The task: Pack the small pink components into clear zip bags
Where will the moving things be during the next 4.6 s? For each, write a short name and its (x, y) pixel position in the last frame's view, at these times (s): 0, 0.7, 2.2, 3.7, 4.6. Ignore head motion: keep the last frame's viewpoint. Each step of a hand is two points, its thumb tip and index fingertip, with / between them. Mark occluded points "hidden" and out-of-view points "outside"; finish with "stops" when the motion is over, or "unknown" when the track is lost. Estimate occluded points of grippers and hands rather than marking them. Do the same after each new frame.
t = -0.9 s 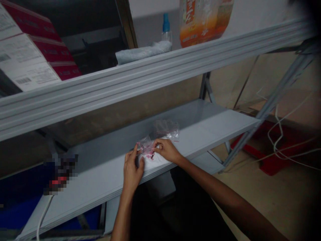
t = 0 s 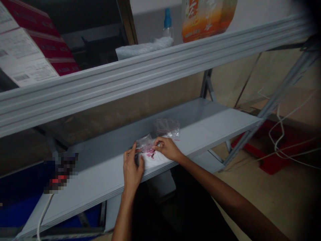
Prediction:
clear zip bag: (145, 144) (164, 128) hidden hidden hidden
clear zip bag: hidden hidden hidden (183, 126) (143, 182)
left hand: (142, 157)/(137, 143) (141, 158)/(142, 150) (142, 159)/(142, 154) (128, 169)/(131, 172) (138, 180)/(140, 173)
right hand: (153, 148)/(155, 148) (168, 129)/(171, 126) (176, 135)/(176, 125) (181, 136)/(177, 134) (157, 154)/(154, 154)

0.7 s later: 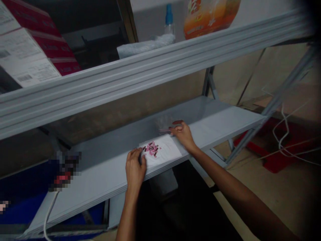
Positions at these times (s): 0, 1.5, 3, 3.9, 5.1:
clear zip bag: hidden hidden (185, 125) (146, 181) (139, 174)
left hand: (143, 156)/(144, 149) (144, 157)/(144, 153) (131, 168)/(134, 170) (141, 178)/(142, 171) (138, 170)/(137, 161)
right hand: (170, 128)/(173, 125) (179, 134)/(179, 124) (183, 134)/(179, 132) (160, 153)/(157, 153) (150, 151)/(149, 153)

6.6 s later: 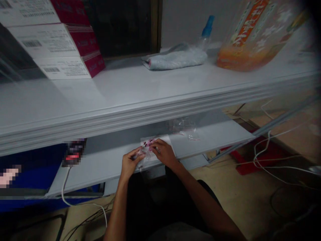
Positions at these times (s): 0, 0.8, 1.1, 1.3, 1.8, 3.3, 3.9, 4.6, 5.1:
clear zip bag: (144, 158) (143, 162) (141, 157) (133, 151) (134, 153) (141, 157) (142, 160) (146, 158) (147, 161)
small pink component: hidden hidden hidden hidden (163, 202) (157, 151) (143, 152) (149, 164) (150, 167)
left hand: (144, 156)/(142, 148) (145, 157)/(143, 148) (141, 153)/(138, 146) (132, 149)/(129, 144) (132, 149)/(130, 145) (140, 153)/(137, 145) (142, 155)/(142, 148) (140, 153)/(140, 153) (143, 154)/(143, 154)
right hand: (151, 149)/(149, 148) (145, 153)/(144, 153) (149, 148)/(145, 147) (142, 160)/(140, 155) (166, 196)/(163, 199) (158, 152)/(156, 151) (144, 153)/(142, 153) (149, 151)/(149, 153) (148, 152)/(147, 155)

